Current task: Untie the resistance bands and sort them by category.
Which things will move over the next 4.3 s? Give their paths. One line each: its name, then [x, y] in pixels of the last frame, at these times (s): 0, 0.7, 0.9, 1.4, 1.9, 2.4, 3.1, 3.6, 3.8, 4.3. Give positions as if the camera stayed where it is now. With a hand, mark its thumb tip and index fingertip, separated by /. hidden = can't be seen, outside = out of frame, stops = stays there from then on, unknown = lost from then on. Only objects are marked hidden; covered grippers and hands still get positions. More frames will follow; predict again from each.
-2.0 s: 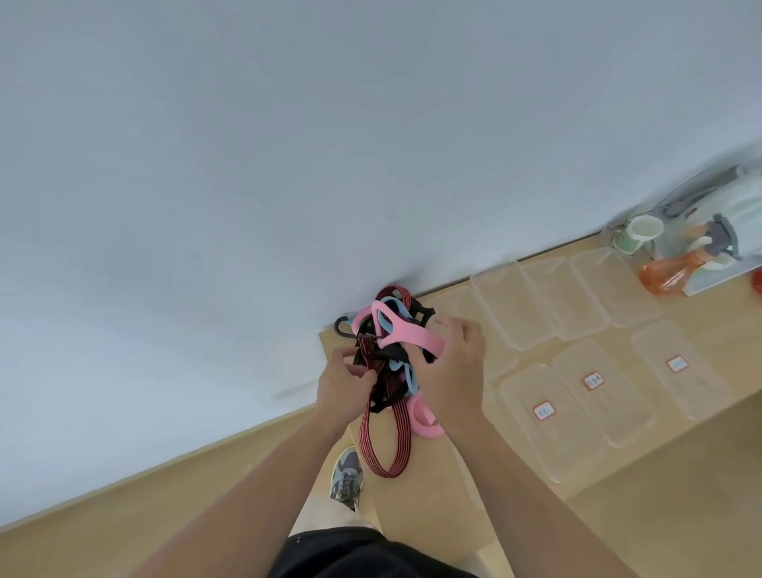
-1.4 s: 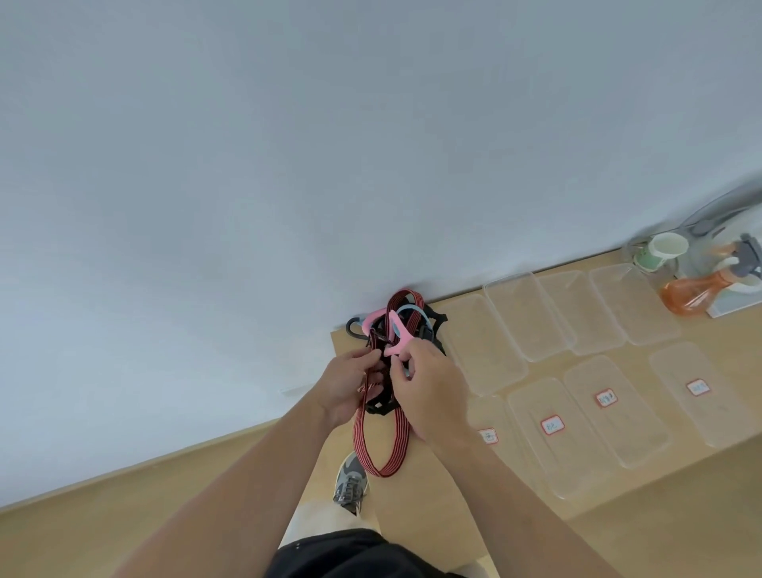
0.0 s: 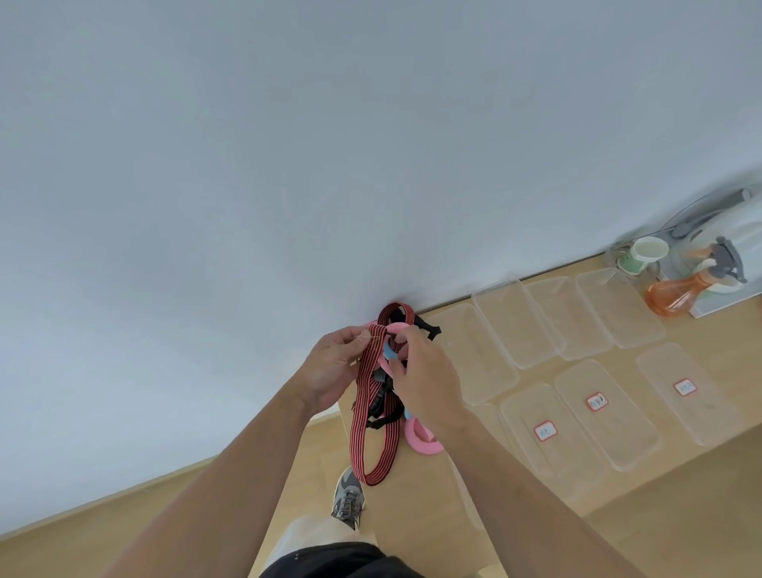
red striped strap with hooks: [369, 399] [370, 405] [376, 404] [399, 418] [433, 453] [424, 463] [444, 457] [422, 392] [413, 373] [428, 385]
pink figure-eight resistance band: [393, 340] [394, 337] [397, 348] [389, 352] [408, 354] stops
blue figure-eight resistance band: [391, 350] [408, 362] [414, 366] stops
left hand: [368, 336]/[380, 343] [377, 337]/[392, 340] [376, 328]/[387, 320] [372, 374]/[380, 369] [415, 437]/[403, 453] [419, 442]/[416, 449] [393, 378]/[406, 359] [384, 349]/[396, 350] [389, 356]/[391, 357] [390, 354]/[402, 352]
right hand: [389, 356]/[387, 331] [395, 357]/[387, 332] [412, 348]/[396, 332] [391, 373]/[396, 381] [418, 435]/[427, 436] [410, 427]/[408, 416] [405, 429]/[418, 440] [414, 370]/[406, 368] [415, 348]/[398, 345] [428, 322]/[434, 341]

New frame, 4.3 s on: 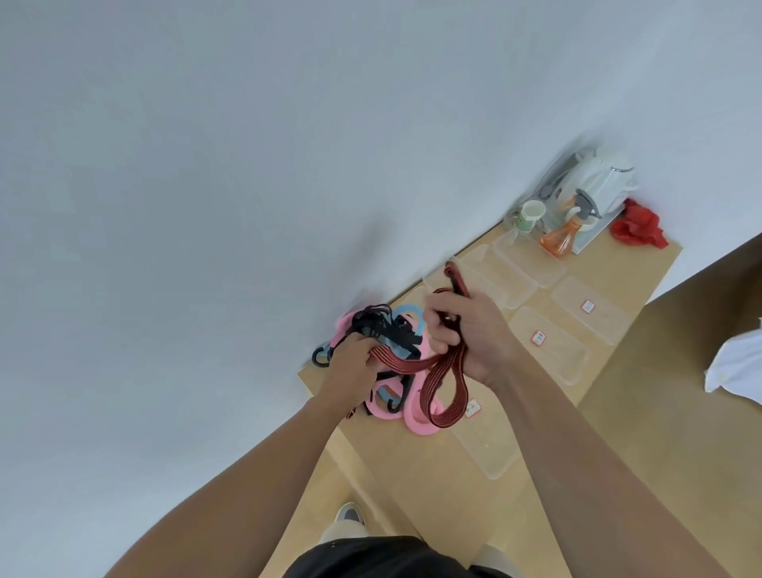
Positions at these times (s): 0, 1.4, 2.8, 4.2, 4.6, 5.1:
red striped strap with hooks: [443, 358] [443, 373] [507, 406] [507, 355] [508, 363] [527, 380]
left hand: [373, 354]/[383, 349] [391, 352]/[386, 364] [543, 449]/[505, 387] [501, 349]/[489, 347] [506, 353]/[491, 352] [513, 364]/[494, 358]
right hand: [422, 304]/[438, 317] [417, 330]/[416, 339] [508, 372]/[512, 367] [524, 367]/[509, 355] [517, 361]/[506, 357] [533, 367]/[516, 362]

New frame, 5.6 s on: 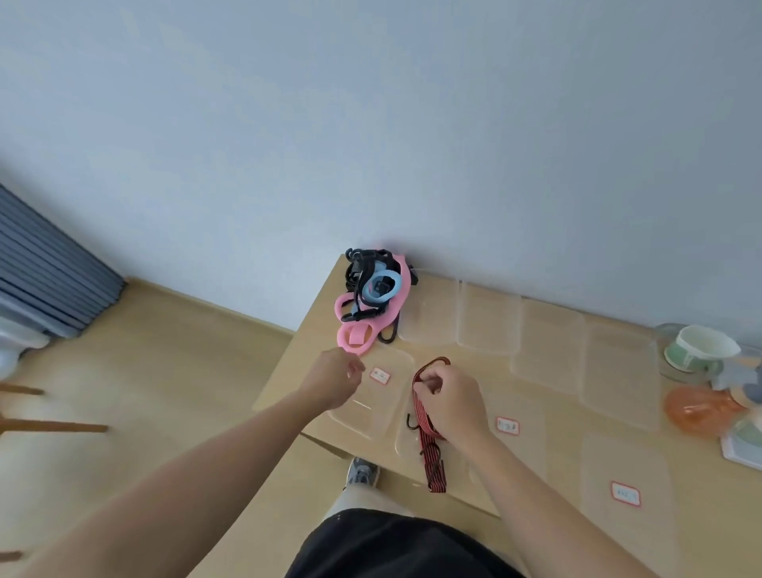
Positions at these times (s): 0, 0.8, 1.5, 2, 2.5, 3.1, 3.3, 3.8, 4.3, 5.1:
red striped strap with hooks: [429, 423] [306, 259] stops
pink figure-eight resistance band: [391, 304] [384, 314] [383, 291] [393, 301] [395, 297] [402, 289] [404, 291] [398, 287] [397, 271] [399, 260]
blue figure-eight resistance band: [381, 286] [381, 286] [381, 286] [381, 286] [369, 289] [375, 292] [377, 293] [376, 287] [373, 261] [365, 246]
left hand: [354, 370]/[360, 369] [345, 327]/[357, 326] [349, 326]/[359, 325] [352, 325]/[355, 318] [358, 290]/[353, 294] [360, 303]/[359, 297] [359, 299]/[358, 294] [362, 286]/[360, 289] [363, 252]/[372, 256] [362, 214]/[369, 225]
right hand: [421, 385]/[420, 381] [356, 321]/[362, 330] [365, 295]/[364, 307] [372, 317]/[374, 307] [378, 298]/[377, 300] [379, 287]/[383, 287] [379, 295]/[386, 293] [380, 296]/[382, 284] [372, 252]/[380, 249] [381, 222]/[385, 220]

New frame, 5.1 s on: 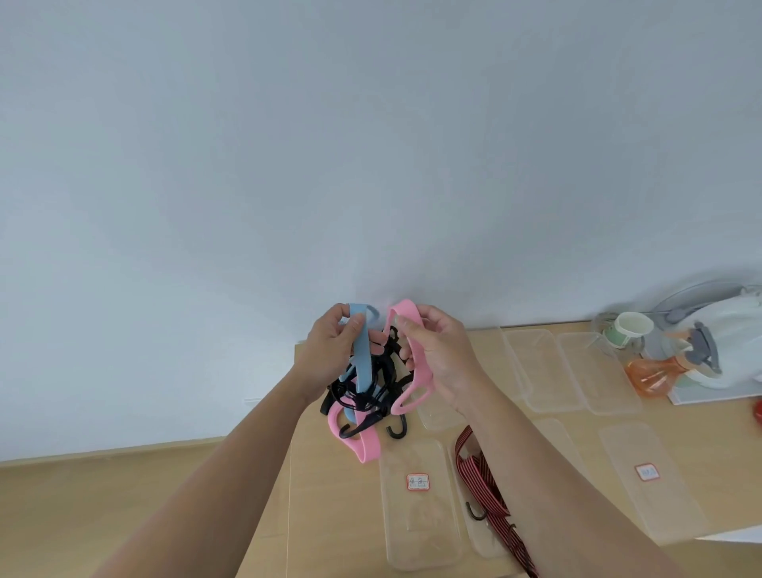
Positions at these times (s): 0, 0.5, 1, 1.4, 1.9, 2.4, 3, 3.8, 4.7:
pink figure-eight resistance band: [412, 348] [413, 365] [408, 359] [406, 323] [520, 364] outside outside [649, 479] [655, 476]
blue figure-eight resistance band: [361, 343] [383, 308] [380, 344] [381, 306] [507, 368] outside outside [607, 465] [612, 468]
left hand: [359, 313]/[367, 322] [379, 289]/[393, 288] [384, 307]/[390, 299] [372, 298]/[387, 292] [481, 318]/[490, 316] [749, 413]/[751, 382] [720, 467]/[707, 431] [572, 454]/[554, 434] [577, 467]/[552, 452]
right hand: [398, 320]/[396, 315] [389, 339]/[394, 328] [382, 338]/[387, 328] [406, 318]/[401, 303] [531, 329]/[533, 321] outside outside [645, 441]/[636, 438] [650, 474]/[642, 471]

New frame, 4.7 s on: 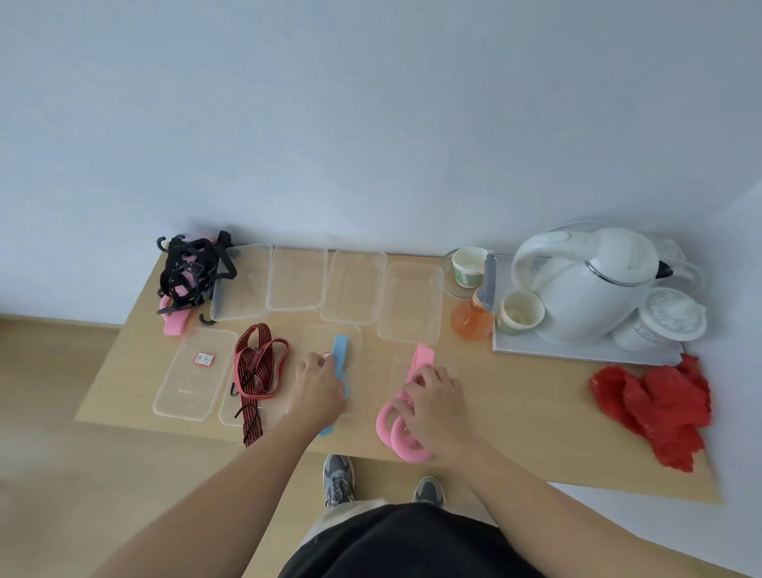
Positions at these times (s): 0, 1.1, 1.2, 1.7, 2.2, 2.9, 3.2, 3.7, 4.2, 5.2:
pink figure-eight resistance band: [411, 403] [401, 355] [401, 355] [401, 355] [401, 355] [401, 355] hidden hidden hidden hidden
blue figure-eight resistance band: [337, 375] [181, 373] stops
tangled black straps with hooks: [193, 271] [193, 271] [193, 271] [191, 259] [196, 266] [168, 261] [175, 254] [177, 242] [153, 206] [147, 206]
pink figure-eight resistance band: [175, 310] [165, 310] [162, 312] [134, 293] [149, 306] [166, 292] [143, 269] [101, 335] stops
left hand: [335, 377]/[329, 362] [169, 327]/[156, 336] [159, 313]/[149, 329] [132, 295]/[131, 293] [147, 300]/[146, 313] [163, 297]/[159, 293] [161, 264]/[161, 253] [181, 264]/[181, 251] [163, 250]/[153, 258] [114, 156]/[121, 176]
right hand: [399, 398]/[407, 398] [163, 317]/[164, 316] [167, 311]/[165, 310] [179, 289]/[187, 282] [206, 305]/[196, 301] [168, 241]/[172, 246] [159, 211]/[162, 218] [107, 188]/[120, 177] [32, 79]/[67, 101] [98, 116]/[110, 95]

